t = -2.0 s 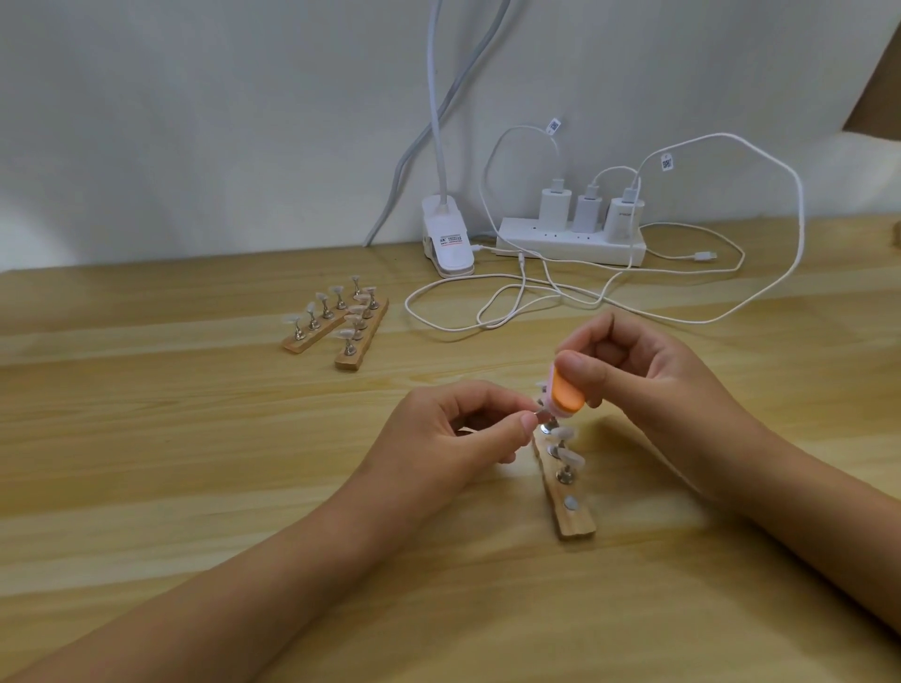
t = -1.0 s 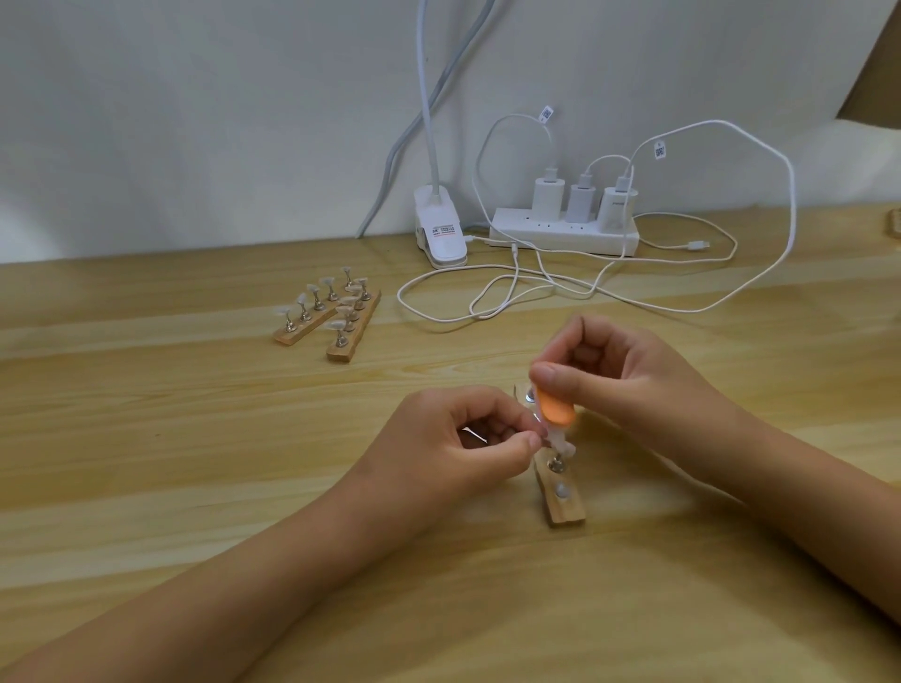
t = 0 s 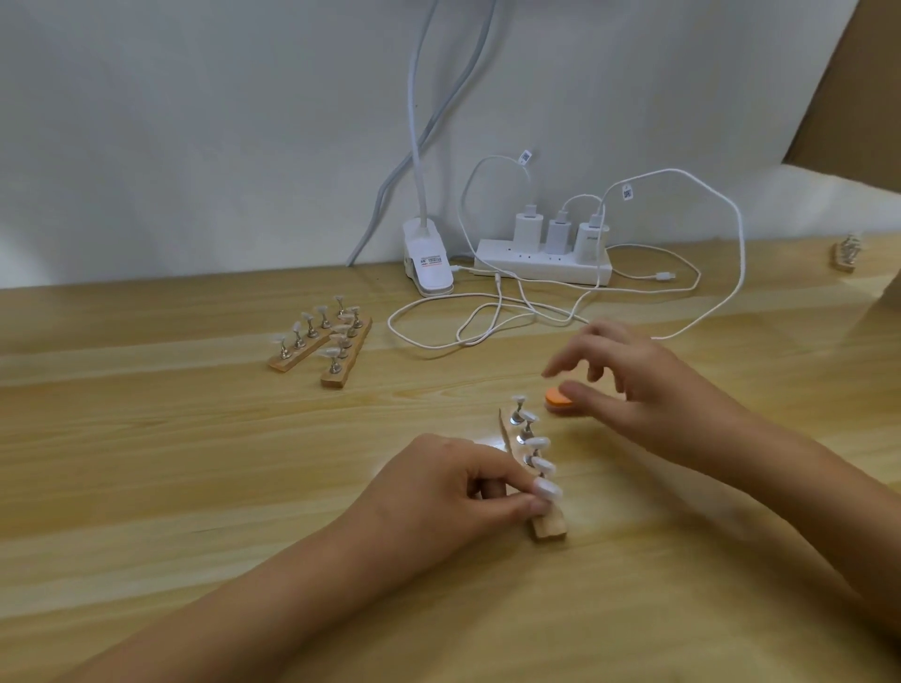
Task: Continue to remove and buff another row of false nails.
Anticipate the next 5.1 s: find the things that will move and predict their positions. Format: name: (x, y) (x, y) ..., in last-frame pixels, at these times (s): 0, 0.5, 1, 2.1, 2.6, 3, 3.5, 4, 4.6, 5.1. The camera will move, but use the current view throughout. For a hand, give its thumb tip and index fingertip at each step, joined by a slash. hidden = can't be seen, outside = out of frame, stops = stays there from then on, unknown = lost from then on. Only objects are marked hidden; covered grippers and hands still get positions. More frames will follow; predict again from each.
orange and pink nail buffer: (562, 400) (570, 400) (570, 400) (570, 400) (570, 400) (570, 400) (553, 397) (565, 365) (551, 364) (569, 358)
wooden strip holding false nails: (534, 476) (527, 473) (833, 362) hidden (877, 254) stops
wooden strip holding false nails: (346, 352) (346, 352) (346, 352) (346, 352) (346, 352) (346, 352) (346, 349) (464, 479) (559, 492) (550, 497)
false nail on metal peg: (545, 490) (582, 478) (878, 378) hidden hidden hidden hidden hidden hidden hidden
false nail on metal peg: hidden hidden hidden hidden hidden hidden hidden (507, 443) (558, 431) (544, 440)
false nail on metal peg: hidden hidden hidden hidden hidden hidden hidden (484, 449) (559, 449) (548, 475)
false nail on metal peg: hidden hidden hidden hidden hidden hidden hidden (464, 461) (559, 473) (554, 502)
left hand: (546, 507)/(553, 473) (514, 483)/(539, 481) (475, 431)/(495, 429) unknown
right hand: (550, 392)/(552, 387) (546, 501)/(575, 477) (840, 397)/(881, 401) unknown

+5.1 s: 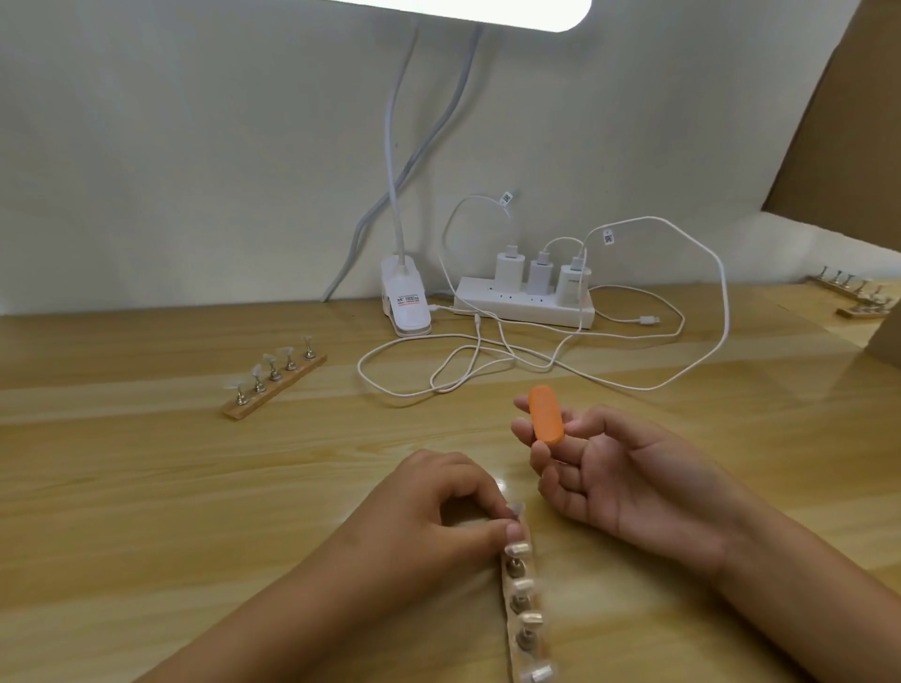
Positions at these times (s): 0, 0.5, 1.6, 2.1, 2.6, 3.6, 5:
orange and pink nail buffer: (545, 414) (537, 424) (516, 459) hidden hidden (506, 466) (504, 455)
false nail on metal peg: (514, 513) (501, 476) (491, 462) hidden hidden (486, 481) (489, 469)
left hand: (530, 535)/(515, 530) (504, 494)/(505, 480) (481, 478)/(487, 471) unknown
right hand: (556, 449)/(508, 404) (548, 446)/(501, 410) (490, 503)/(517, 468) unknown

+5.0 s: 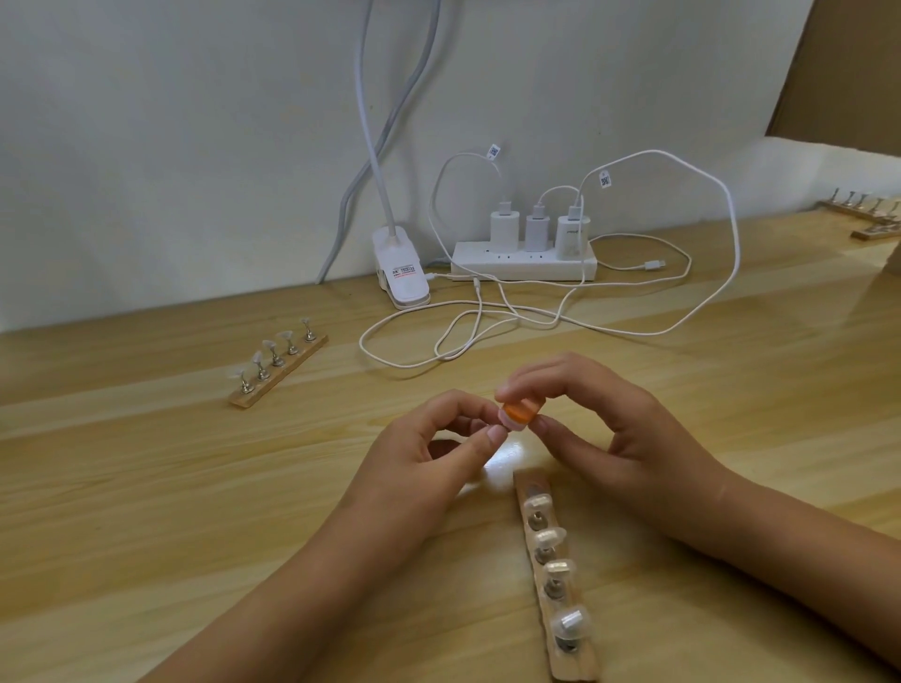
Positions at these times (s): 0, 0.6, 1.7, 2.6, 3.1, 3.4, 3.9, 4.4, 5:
orange and pink nail buffer: (517, 414) (521, 405) (520, 419) (533, 390) (529, 400) (532, 394) (523, 403) (541, 366) (545, 362)
false nail on metal peg: (503, 427) (509, 426) (504, 432) (493, 408) (508, 418) (508, 418) (512, 424) (526, 449) (526, 460)
left hand: (509, 429)/(517, 424) (508, 435)/(511, 436) (513, 443)/(505, 440) (498, 421)/(496, 424) (497, 430)/(512, 424) (496, 427)/(517, 426) (500, 433)/(519, 428) (526, 459)/(534, 444) (529, 467)/(529, 456)
right hand: (531, 422)/(504, 394) (538, 415)/(498, 392) (528, 428)/(513, 409) (538, 409)/(518, 379) (543, 407)/(505, 387) (546, 405)/(509, 382) (535, 414)/(502, 391) (543, 381)/(533, 349) (545, 378)/(536, 345)

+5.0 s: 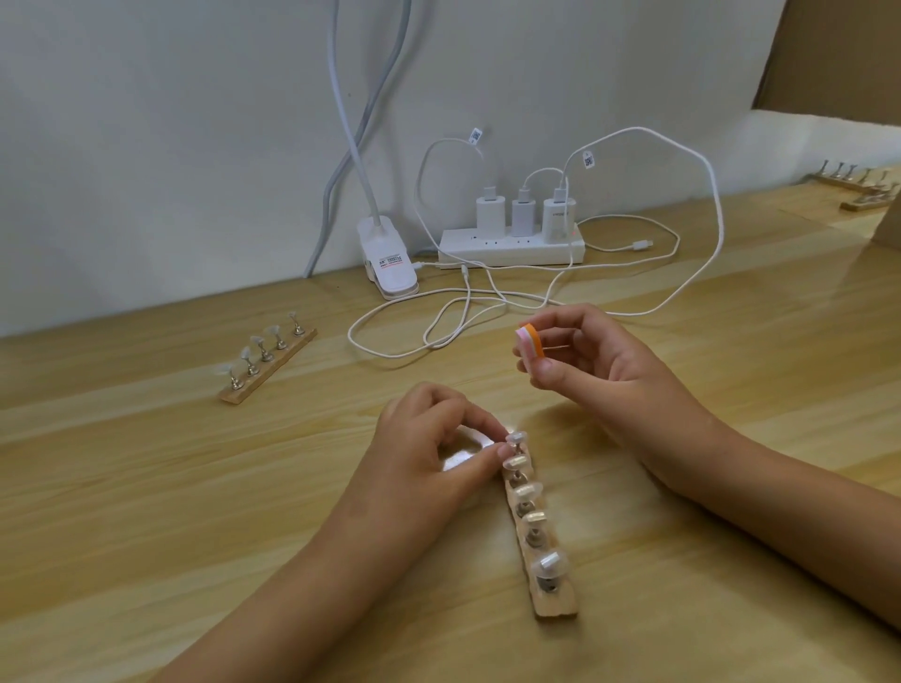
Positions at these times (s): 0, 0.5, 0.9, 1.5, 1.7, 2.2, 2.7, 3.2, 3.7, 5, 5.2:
orange and pink nail buffer: (529, 345) (533, 345) (510, 376) (498, 395) (507, 384) (506, 383) (504, 389) (501, 394) stops
false nail on metal peg: (517, 469) (514, 456) (474, 401) (484, 411) (487, 404) (485, 403) (481, 403) (482, 406) (474, 409) (493, 415) (490, 418)
left hand: (517, 450)/(516, 439) (519, 469)/(511, 467) (487, 415)/(481, 411) (490, 417)/(494, 414) (484, 417)/(492, 415) (489, 418)/(488, 422) (487, 421)/(483, 428) (492, 418)/(482, 428) (487, 414)/(488, 417) (488, 429)/(491, 425) (493, 428)/(494, 426)
right hand: (529, 361)/(520, 328) (540, 351)/(522, 322) (506, 394)/(492, 355) (516, 398)/(477, 373) (523, 393)/(483, 365) (518, 397)/(485, 367) (514, 404)/(493, 378) (512, 410)/(492, 383) (508, 411)/(475, 375) (513, 401)/(482, 383) (509, 404)/(482, 381)

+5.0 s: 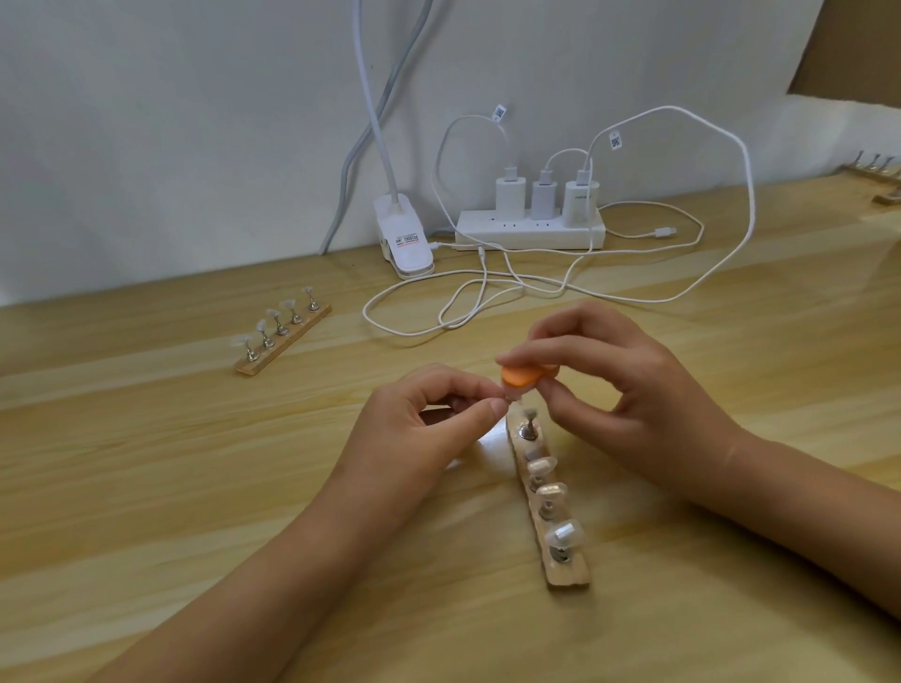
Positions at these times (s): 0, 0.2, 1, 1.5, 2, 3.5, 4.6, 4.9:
orange and pink nail buffer: (527, 376) (522, 380) (518, 374) (518, 374) (540, 349) (529, 358) (511, 385) (510, 386)
right hand: (533, 382)/(501, 363) (528, 385)/(502, 361) (520, 387)/(496, 347) (519, 388)/(495, 349) (535, 373)/(526, 322) (528, 381)/(521, 329) (512, 398)/(491, 358) (519, 400)/(487, 362)

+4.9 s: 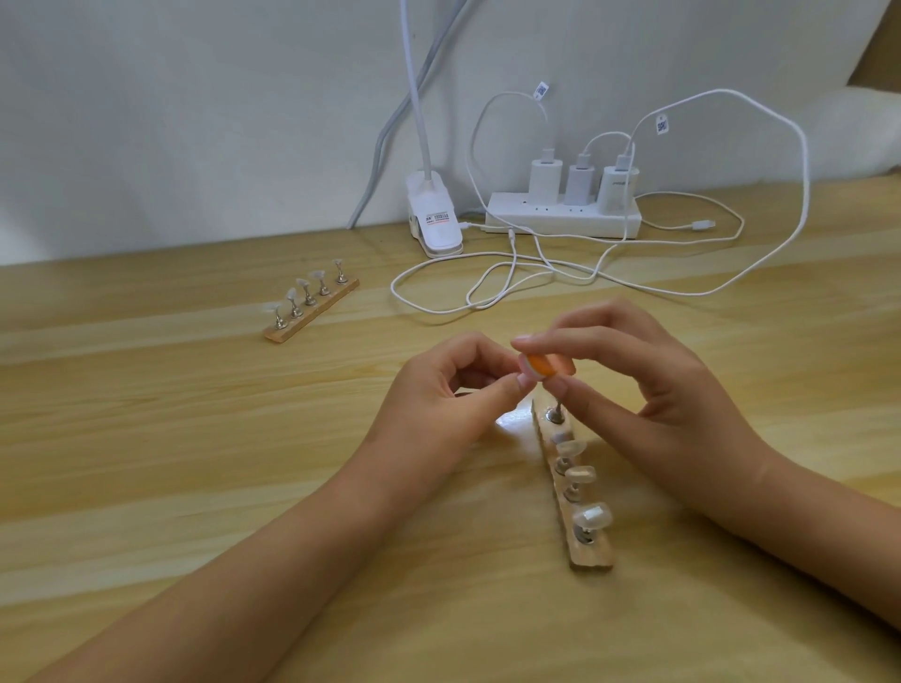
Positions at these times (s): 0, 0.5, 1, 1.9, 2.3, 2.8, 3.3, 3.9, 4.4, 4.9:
orange and pink nail buffer: (543, 366) (568, 327) (556, 362) (559, 346) (558, 353) (588, 323) (589, 316) (596, 316) (602, 304) (600, 298)
false nail on metal peg: (529, 372) (525, 349) (534, 369) (544, 362) (547, 369) (549, 365) (549, 366) (570, 416) (573, 427) (573, 427)
false nail on metal peg: (566, 456) (566, 456) (566, 456) (566, 456) (566, 456) (566, 456) (566, 456) (566, 456) (574, 457) (524, 365)
left hand: (534, 378)/(531, 384) (524, 364)/(527, 361) (532, 376)/(537, 372) (541, 376)/(542, 375) (553, 380)/(546, 380) (554, 382)/(542, 383) (563, 384)/(550, 378) (573, 430)/(584, 414) (576, 469)/(573, 444) (555, 394)/(532, 385)
right hand: (551, 381)/(522, 340) (562, 346)/(552, 308) (552, 375)/(525, 335) (551, 364)/(540, 328) (546, 365)/(540, 322) (563, 347)/(591, 300) (565, 337)/(599, 291) (585, 330)/(599, 285) (607, 314)/(605, 273) (618, 308)/(595, 267)

